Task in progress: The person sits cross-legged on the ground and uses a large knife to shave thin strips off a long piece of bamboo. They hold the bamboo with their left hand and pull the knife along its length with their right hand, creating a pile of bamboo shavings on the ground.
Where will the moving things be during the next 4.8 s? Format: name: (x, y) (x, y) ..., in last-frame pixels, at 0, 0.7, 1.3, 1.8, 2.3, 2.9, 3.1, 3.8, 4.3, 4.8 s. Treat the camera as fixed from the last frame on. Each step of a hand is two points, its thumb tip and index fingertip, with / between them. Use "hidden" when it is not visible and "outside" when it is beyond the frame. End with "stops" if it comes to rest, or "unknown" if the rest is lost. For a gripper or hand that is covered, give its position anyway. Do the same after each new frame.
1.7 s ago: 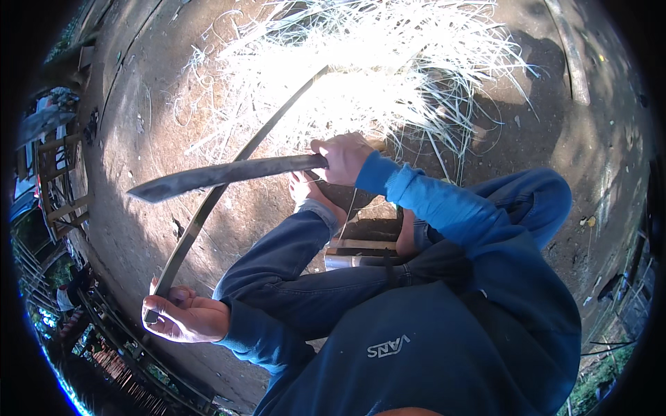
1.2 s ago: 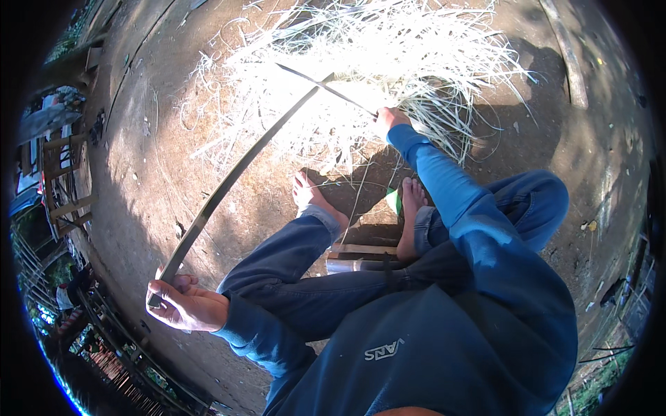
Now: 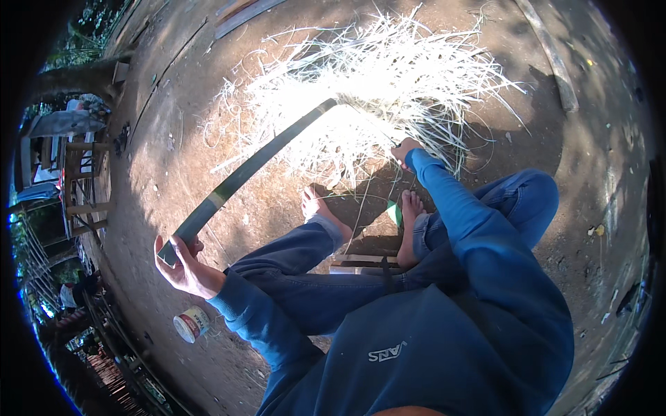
large machete knife: (366, 121) (283, 178) (360, 121) (249, 202) (265, 170) (285, 150) (277, 166) (319, 125) (333, 120) (359, 119)
long bamboo strip: (248, 170) (238, 177) (248, 165) (238, 177) (234, 185) (241, 178) (239, 181) (245, 169) stops
right hand: (391, 149)/(401, 159) (338, 186)/(344, 181) (384, 157)/(393, 154) (309, 206)/(318, 198) (324, 189)/(330, 185) (338, 177)/(344, 175) (336, 186)/(343, 179) (356, 152)/(363, 149) (368, 144)/(375, 140) (373, 151)/(385, 149)

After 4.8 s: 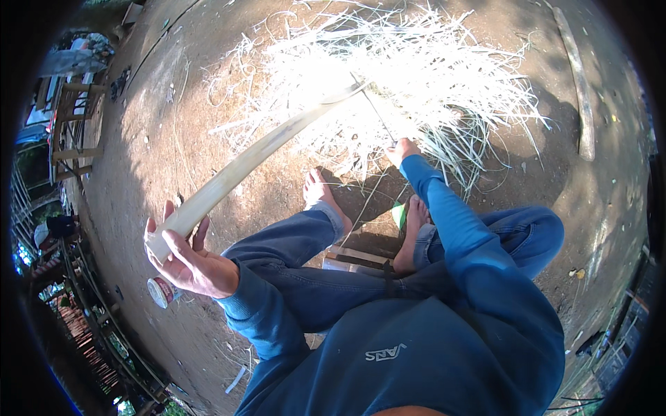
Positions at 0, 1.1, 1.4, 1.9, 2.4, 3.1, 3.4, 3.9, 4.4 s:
large machete knife: (377, 112) (292, 140) (312, 131) (314, 131) (338, 117) (356, 116) (377, 121) (277, 142) (259, 169)
long bamboo strip: (253, 157) (240, 173) (243, 169) (248, 165) (253, 157) (257, 150) (248, 158) (238, 174) (230, 185)
left hand: (166, 233)/(150, 221) (182, 232)/(159, 223) (180, 229)/(158, 219) (178, 233)/(156, 223) (175, 228)/(154, 218) (171, 229)/(151, 218) (174, 228)/(151, 215) (186, 228)/(157, 212) (190, 230)/(162, 213)
right hand: (385, 148)/(397, 148) (350, 185)/(354, 182) (363, 176)/(364, 174) (368, 173)/(369, 170) (373, 159)/(379, 157) (386, 155)/(394, 156) (380, 156)/(394, 156) (340, 191)/(346, 184) (337, 207)/(339, 195)

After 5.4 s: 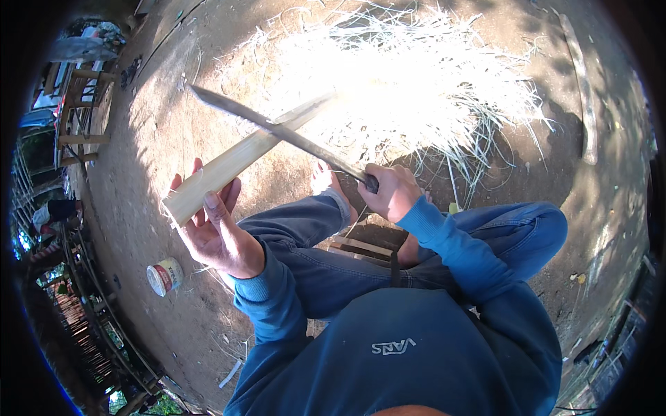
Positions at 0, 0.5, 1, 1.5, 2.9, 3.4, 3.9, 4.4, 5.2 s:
large machete knife: (293, 138) (311, 123) (303, 142) (344, 106) (290, 150) (305, 134) (324, 128) (312, 138) (312, 144)
long bamboo strip: (253, 148) (260, 142) (261, 144) (267, 135) (257, 149) (260, 148) (263, 143) (266, 138) (315, 109)
left hand: (205, 192)/(177, 178) (200, 190)/(173, 178) (201, 193)/(174, 181) (198, 188)/(172, 177) (205, 190)/(175, 179) (206, 190)/(176, 179) (210, 187)/(178, 177) (195, 202)/(165, 191) (231, 186)/(188, 179)
right hand: (361, 184)/(369, 183) (372, 170)/(376, 169) (371, 185)/(377, 180) (389, 158)/(390, 156) (355, 195)/(363, 190) (366, 188)/(374, 187) (380, 178)/(386, 176) (366, 187)/(370, 182) (370, 193)/(374, 184)

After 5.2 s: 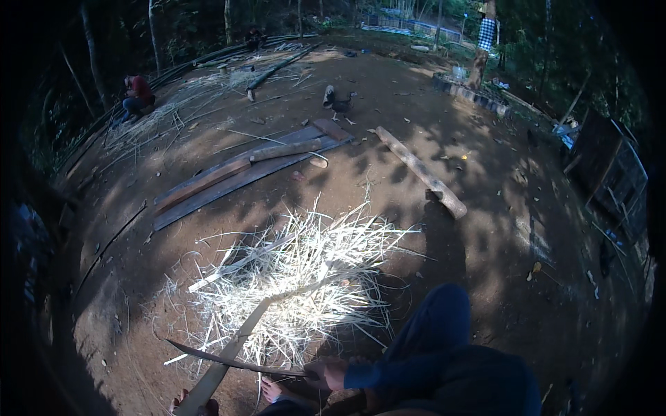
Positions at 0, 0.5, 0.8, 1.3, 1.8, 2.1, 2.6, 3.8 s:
large machete knife: (248, 366) (268, 335) (252, 366) (240, 363) (253, 344) (249, 340) (251, 346) (248, 340)
long bamboo strip: (235, 343) (236, 348) (232, 350) (219, 359) (219, 377) (215, 376) stops
left hand: (205, 405)/(171, 404) (205, 405)/(177, 400) (201, 411)/(178, 404) (204, 398)/(185, 387) (226, 407)/(195, 397) (224, 403)/(192, 391) (224, 403)/(197, 391) (220, 402)/(197, 394)
right hand: (308, 380)/(309, 374) (312, 362)/(315, 356) (312, 387)/(312, 376) (301, 378)/(306, 371) (313, 375)/(320, 369) (310, 372)/(318, 369) (307, 376)/(316, 373) (300, 366)/(310, 362)

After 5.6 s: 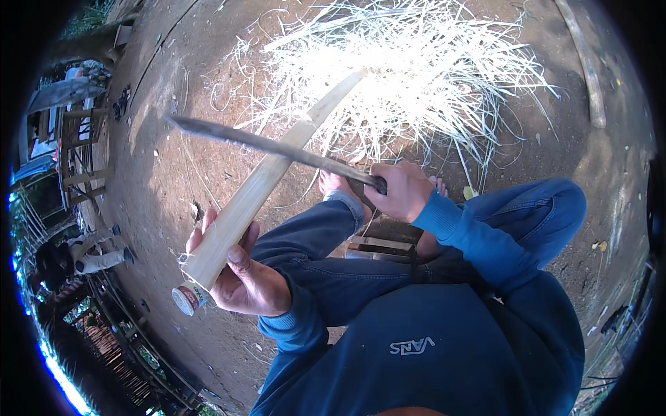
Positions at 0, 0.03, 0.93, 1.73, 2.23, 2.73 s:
large machete knife: (291, 153) (287, 156) (303, 131) (341, 98) (403, 98) (419, 88)
long bamboo strip: (268, 174) (266, 176) (271, 162) (280, 144) (243, 178) (202, 189)
left hand: (221, 247)/(192, 232) (220, 248)/(190, 233) (218, 247)/(187, 232) (208, 241)/(181, 228) (236, 222)/(203, 215) (149, 239)/(156, 232)
right hand: (366, 184)/(375, 180) (365, 187)/(374, 183) (366, 169)/(372, 165) (381, 133)/(389, 135) (432, 141)/(440, 139) (454, 119)/(464, 115)

